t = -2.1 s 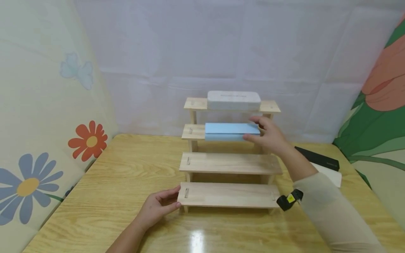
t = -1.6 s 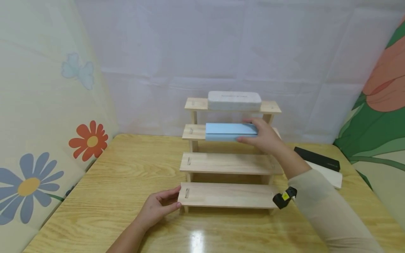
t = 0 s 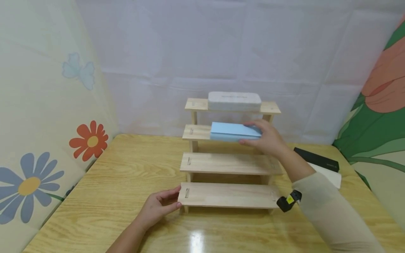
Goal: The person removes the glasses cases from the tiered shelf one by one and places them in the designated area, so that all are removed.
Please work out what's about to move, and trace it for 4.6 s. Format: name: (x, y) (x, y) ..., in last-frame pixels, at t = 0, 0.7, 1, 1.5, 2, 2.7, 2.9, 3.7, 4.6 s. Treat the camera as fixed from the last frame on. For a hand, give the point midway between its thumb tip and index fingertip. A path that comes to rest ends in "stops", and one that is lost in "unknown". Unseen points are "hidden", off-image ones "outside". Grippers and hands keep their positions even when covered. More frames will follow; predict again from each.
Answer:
light blue glasses case: (237, 132) (256, 131) (264, 131) (282, 132) (301, 134) (321, 146) (323, 150) (321, 166) (316, 177)
right hand: (228, 132) (248, 131) (256, 132) (273, 132) (292, 134) (313, 148) (314, 152) (312, 167) (306, 178)

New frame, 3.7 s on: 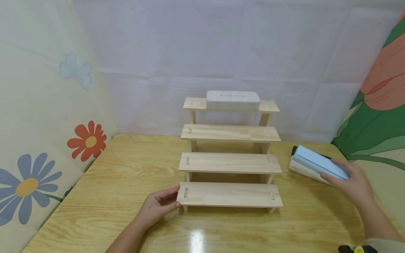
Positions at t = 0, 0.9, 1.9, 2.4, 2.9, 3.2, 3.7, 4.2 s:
light blue glasses case: (320, 164) (315, 175) (312, 181) (312, 183) (312, 183) (312, 183) (312, 183) (314, 180)
right hand: (311, 165) (306, 177) (302, 180) (301, 182) (300, 184) (300, 184) (302, 184) (303, 181)

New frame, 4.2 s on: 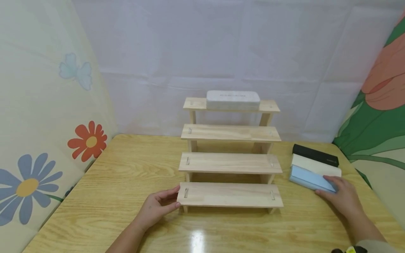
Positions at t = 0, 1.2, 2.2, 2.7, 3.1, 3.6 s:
right hand: (304, 181) (304, 169) (295, 146) (288, 132) (280, 122) (272, 111)

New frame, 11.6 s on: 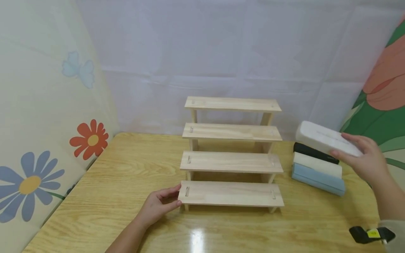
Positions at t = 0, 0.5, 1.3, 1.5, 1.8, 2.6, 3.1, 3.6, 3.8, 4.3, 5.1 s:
white rounded glasses case: (329, 141) (329, 156) (325, 176) (324, 178) (322, 184) (320, 193) stops
right hand: (321, 141) (321, 156) (318, 176) (316, 180) (315, 184) (311, 190) stops

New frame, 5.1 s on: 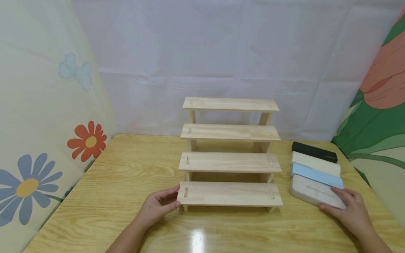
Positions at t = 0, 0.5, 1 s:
right hand: (310, 192) (315, 191) (323, 191)

